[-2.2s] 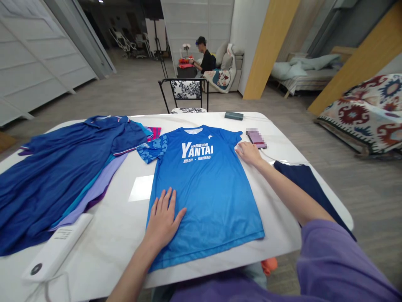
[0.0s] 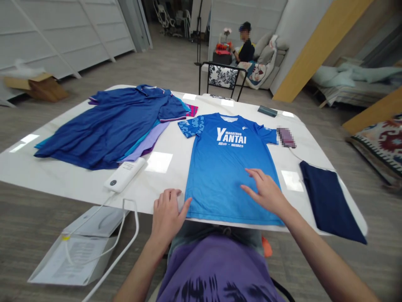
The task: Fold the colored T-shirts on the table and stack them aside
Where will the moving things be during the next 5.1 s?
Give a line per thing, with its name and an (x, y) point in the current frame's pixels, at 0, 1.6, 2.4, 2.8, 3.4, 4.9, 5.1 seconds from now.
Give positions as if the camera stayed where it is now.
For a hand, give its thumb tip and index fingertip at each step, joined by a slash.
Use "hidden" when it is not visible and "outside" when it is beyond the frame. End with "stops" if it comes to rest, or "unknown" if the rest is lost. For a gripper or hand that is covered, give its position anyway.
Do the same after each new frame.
blue Yantai marathon T-shirt: (231, 166) (246, 170) (236, 170) (237, 167) (240, 172) (240, 167) (234, 164)
left hand: (188, 200)/(181, 193) (246, 208)/(247, 200) (230, 202)/(233, 178) (230, 205)/(231, 179) (233, 213)/(238, 186) (272, 217)/(279, 219) (255, 213)/(253, 211)

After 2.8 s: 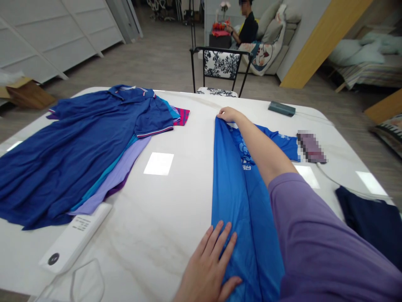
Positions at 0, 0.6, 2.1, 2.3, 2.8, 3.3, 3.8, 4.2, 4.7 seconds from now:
blue Yantai marathon T-shirt: (244, 193) (249, 205) (249, 203) (241, 204) (236, 208) (238, 210) (234, 208) (233, 195) (233, 193)
left hand: (237, 280)/(238, 236) (244, 301)/(249, 252) outside outside outside (237, 143)/(238, 141) (237, 156)/(231, 137) (227, 149)/(228, 142) (227, 156)/(228, 141)

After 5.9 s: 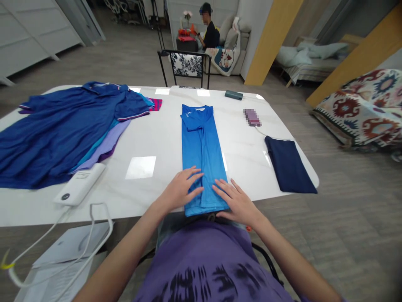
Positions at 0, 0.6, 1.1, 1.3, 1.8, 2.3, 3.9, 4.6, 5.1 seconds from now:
blue Yantai marathon T-shirt: (202, 155) (205, 169) (206, 157) (204, 157) (205, 160) (223, 118) (291, 168) stops
left hand: (202, 188)/(206, 175) (198, 235)/(208, 230) (197, 124)/(191, 135) (194, 125)/(190, 120) (193, 133)/(186, 130) (219, 94)/(202, 82) (119, 147)/(117, 145) (58, 174)/(58, 174) (28, 158)/(24, 160)
right hand: (218, 215)/(213, 187) (233, 227)/(220, 224) (222, 130)/(223, 133) (215, 126)/(217, 121) (214, 135)/(219, 133) (247, 98)/(252, 97) unknown

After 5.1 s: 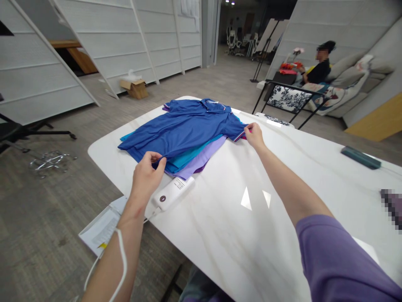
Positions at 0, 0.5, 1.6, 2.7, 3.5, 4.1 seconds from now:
dark blue polo shirt: (182, 130) (196, 134) (342, 248) (291, 232) (277, 217) (277, 217)
left hand: (165, 159)/(161, 158) (201, 169)/(200, 167) outside (211, 290)/(228, 287) (259, 160)/(253, 150) (265, 146)/(255, 136)
right hand: (246, 129)/(245, 127) (268, 136)/(267, 131) outside outside (332, 175)/(341, 175) (324, 164)/(335, 162)

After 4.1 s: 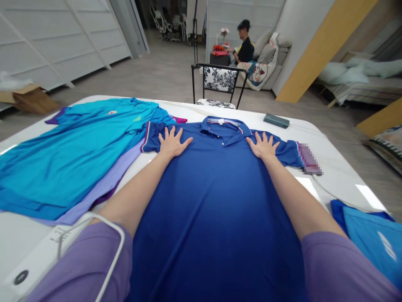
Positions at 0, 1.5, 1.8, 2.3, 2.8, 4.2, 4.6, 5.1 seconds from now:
dark blue polo shirt: (220, 206) (212, 210) (242, 211) (245, 213) (233, 193) (226, 211) (229, 213) (232, 206)
left hand: (190, 137)/(181, 128) outside outside (227, 274)/(228, 235) (224, 280)/(224, 229) outside outside outside
right hand: (248, 138)/(257, 133) (177, 102)/(177, 104) (230, 111)/(230, 109) (232, 130)/(232, 128) (210, 119)/(212, 120) (285, 142)/(288, 139) (287, 137)/(289, 135) (304, 137)/(301, 125)

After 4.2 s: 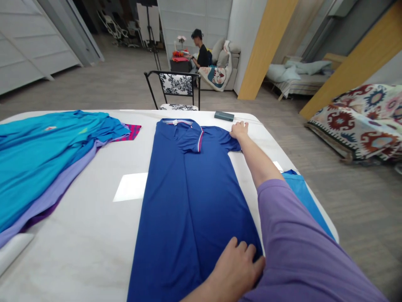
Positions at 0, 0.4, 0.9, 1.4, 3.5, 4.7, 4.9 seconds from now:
dark blue polo shirt: (192, 201) (193, 204) (188, 200) (176, 202) (180, 191) (175, 195) (175, 193)
left hand: (260, 268)/(258, 265) (272, 280)/(268, 265) (231, 281)/(243, 264) outside/(199, 290) (169, 139)/(164, 131) outside outside/(168, 293)
right hand: (230, 132)/(233, 129) (228, 127)/(231, 125) (236, 125)/(234, 116) (177, 117)/(179, 107) (185, 130)/(189, 123) (220, 301)/(210, 289) (218, 300)/(206, 287)

